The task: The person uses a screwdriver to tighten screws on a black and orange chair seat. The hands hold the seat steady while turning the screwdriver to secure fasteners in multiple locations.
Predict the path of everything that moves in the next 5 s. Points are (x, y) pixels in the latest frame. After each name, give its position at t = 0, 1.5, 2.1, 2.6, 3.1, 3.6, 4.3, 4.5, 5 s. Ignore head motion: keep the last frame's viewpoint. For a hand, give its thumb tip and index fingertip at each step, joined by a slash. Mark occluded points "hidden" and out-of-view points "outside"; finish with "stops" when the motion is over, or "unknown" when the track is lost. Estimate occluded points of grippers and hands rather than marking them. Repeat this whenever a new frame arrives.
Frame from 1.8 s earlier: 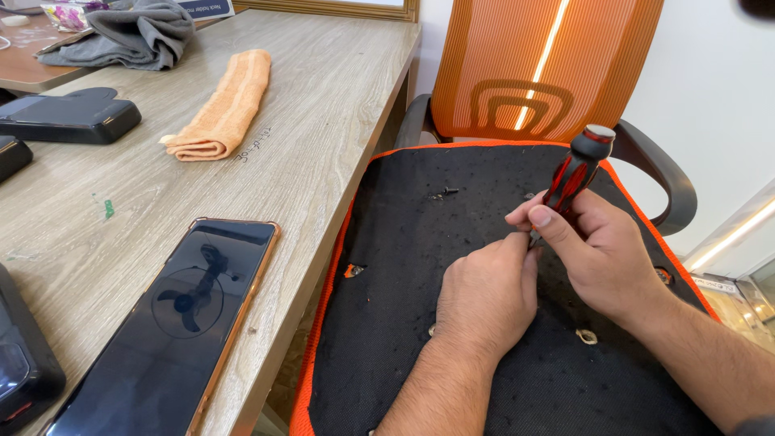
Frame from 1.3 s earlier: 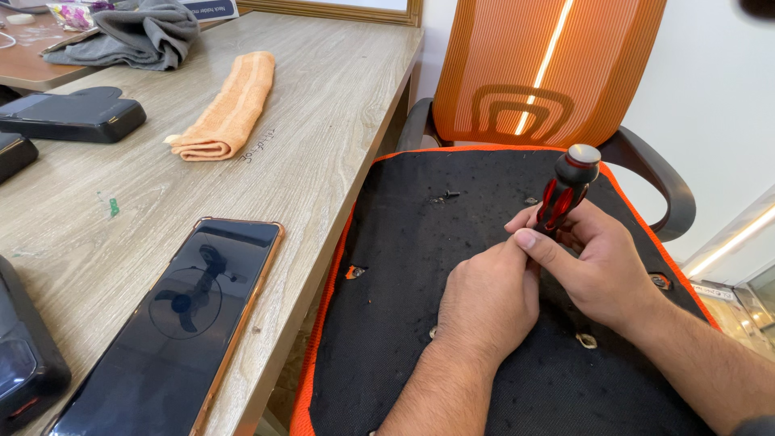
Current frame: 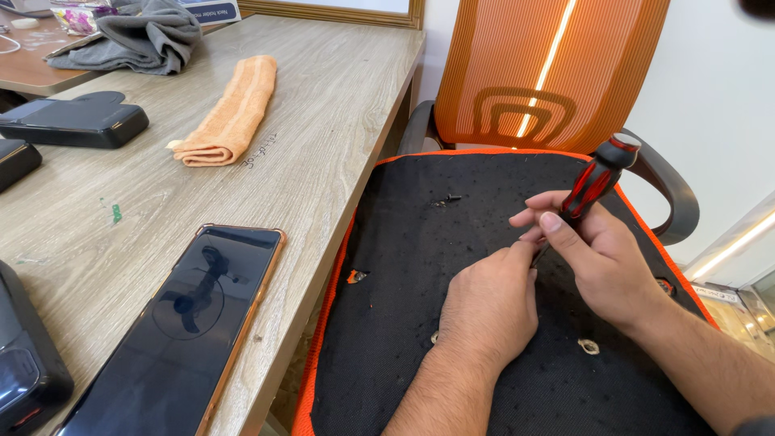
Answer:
red and black screwdriver: (581, 199) (568, 214) (557, 213) (556, 200) (568, 211) (564, 197) (567, 201) (553, 200) (561, 205)
left hand: (536, 275)/(533, 255) (532, 271)/(526, 267) (525, 272)/(522, 262) (525, 265)/(523, 254) (522, 273)/(523, 268) (536, 268)/(529, 260) (525, 261)/(520, 259) stops
right hand: (549, 216)/(530, 206) (530, 244)/(532, 228) (526, 248)/(513, 235) (539, 230)/(516, 215) (526, 238)/(511, 199) (534, 224)/(527, 212) (538, 228)/(531, 199) (528, 237)/(535, 222) (532, 232)/(534, 213)

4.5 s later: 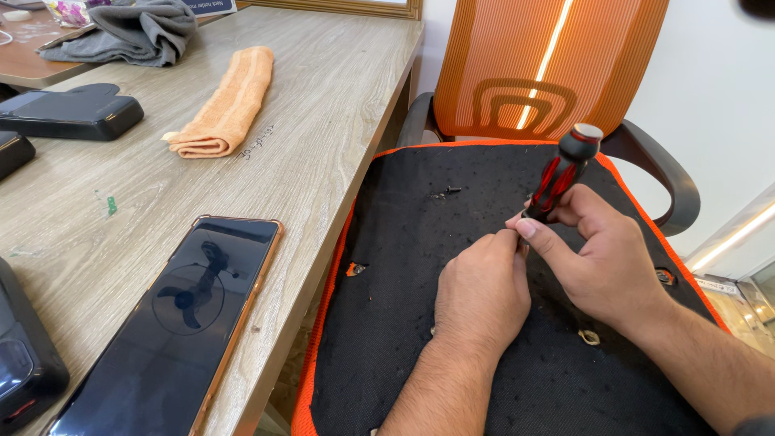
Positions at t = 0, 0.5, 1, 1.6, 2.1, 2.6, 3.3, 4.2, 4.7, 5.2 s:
red and black screwdriver: (551, 190) (559, 195) (560, 198) (572, 191) stops
left hand: (524, 249)/(516, 253) (528, 254)/(519, 251) (529, 250)/(522, 247) (533, 261)/(527, 261) stops
right hand: (526, 229)/(533, 214) (530, 223)/(532, 204) (533, 225)/(525, 218) (552, 212)/(549, 202) (537, 222)/(544, 200) (548, 211)/(540, 192) (555, 208)/(549, 190) (543, 217)/(538, 204) stops

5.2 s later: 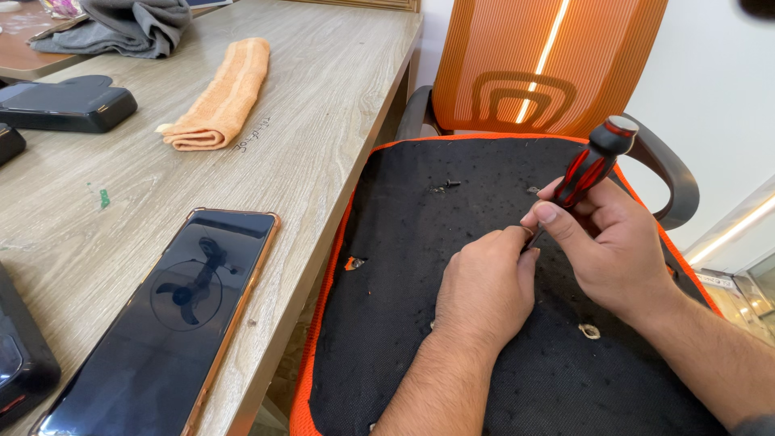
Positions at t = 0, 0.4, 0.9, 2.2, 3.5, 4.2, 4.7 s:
right hand: (546, 213)/(544, 201) (543, 214)/(541, 199) (559, 201)/(554, 188) (544, 213)/(539, 202) (541, 210)/(535, 204) (557, 202)/(548, 192) (540, 208)/(532, 207)

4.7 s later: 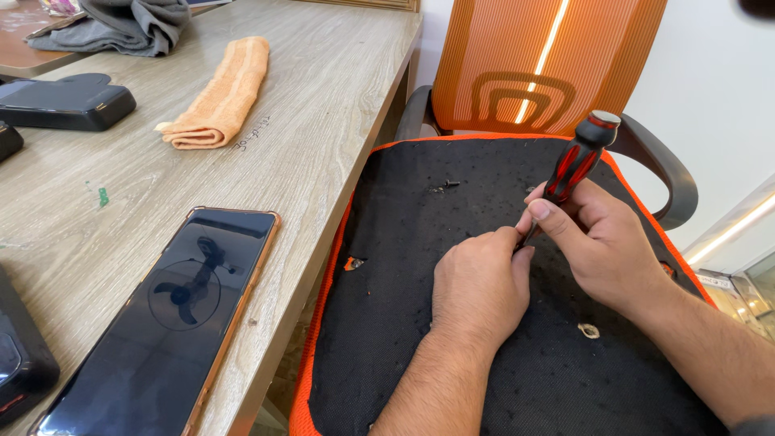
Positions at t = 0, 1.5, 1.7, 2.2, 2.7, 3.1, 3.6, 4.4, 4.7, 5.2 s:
red and black screwdriver: (563, 184) (584, 181) (563, 185) (575, 179) (589, 175) (579, 180) (556, 180) (586, 183) (639, 173) (585, 187)
left hand: (530, 252)/(517, 253) (534, 251)/(523, 246) (532, 252)/(523, 246) (529, 253)/(520, 247) (526, 255)/(517, 251) (527, 254)/(519, 250) (524, 258)/(511, 255) (527, 251)/(520, 246) (529, 262)/(499, 237) (516, 265)/(489, 243)
right hand: (541, 207)/(533, 206) (557, 204)/(549, 193) (544, 210)/(537, 202) (552, 203)/(544, 197) (561, 196)/(552, 187) (554, 203)/(548, 192) (537, 210)/(530, 203) (559, 204)/(551, 173) (593, 184)/(589, 163) (554, 203)/(542, 195)

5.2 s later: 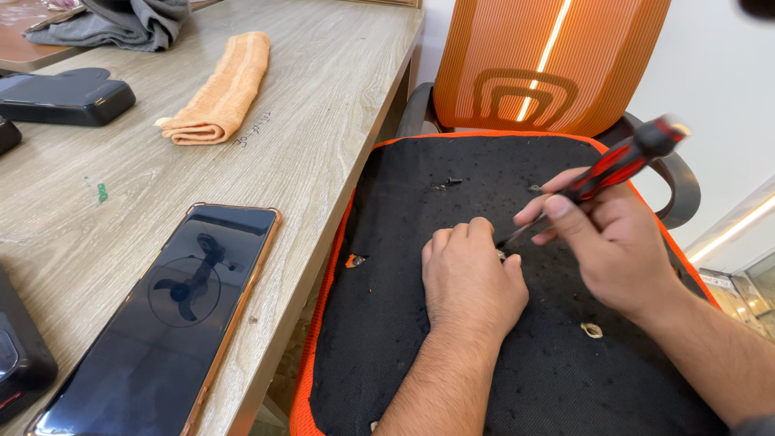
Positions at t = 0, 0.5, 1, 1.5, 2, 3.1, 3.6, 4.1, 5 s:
red and black screwdriver: (587, 185) (563, 192) (584, 184) (609, 175) (556, 189) (591, 198) (565, 201) (569, 201) (586, 193)
left hand: (517, 263)/(489, 241) (514, 264)/(493, 249) (515, 260)/(492, 240) (515, 261)/(491, 243) (514, 264)/(490, 247) (505, 254)/(499, 253) (513, 262)/(493, 241) stops
right hand: (555, 201)/(544, 192) (536, 215)/(522, 205) (559, 201)/(551, 187) (573, 197)/(556, 191) (534, 212)/(521, 206) (640, 150)/(632, 141) (578, 178)/(605, 141) (586, 173)/(616, 129) (582, 183)/(652, 104)

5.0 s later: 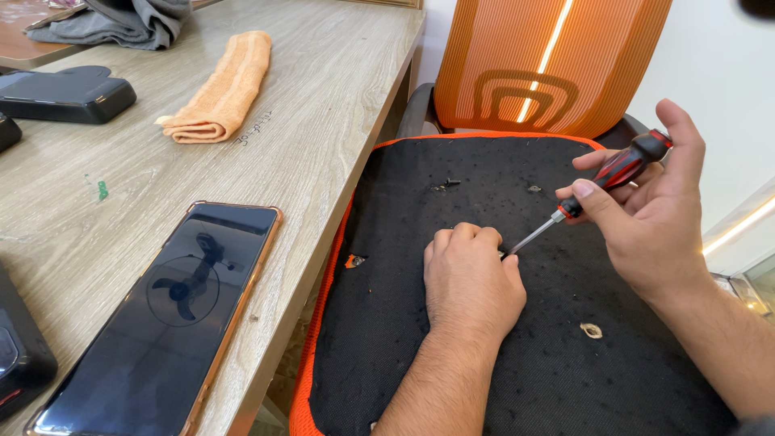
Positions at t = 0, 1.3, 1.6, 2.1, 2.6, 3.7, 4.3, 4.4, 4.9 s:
red and black screwdriver: (589, 194) (619, 176) (584, 184) (585, 186) (589, 183) (611, 178) (604, 184) (595, 185) (593, 185)
left hand: (513, 261)/(495, 245) (505, 264)/(486, 236) (503, 266)/(484, 229) (502, 259)/(498, 255) (503, 258)/(499, 257) (500, 263)/(490, 247) (511, 267)/(493, 240) (515, 266)/(494, 232) (516, 267)/(498, 247)
right hand: (585, 184)/(656, 105) (597, 182)/(700, 111) (567, 196)/(635, 114) (565, 196)/(638, 111) (573, 194)/(645, 116) (608, 172)/(684, 112) (603, 176)/(672, 113) (594, 181)/(652, 111) (594, 186)/(657, 115)

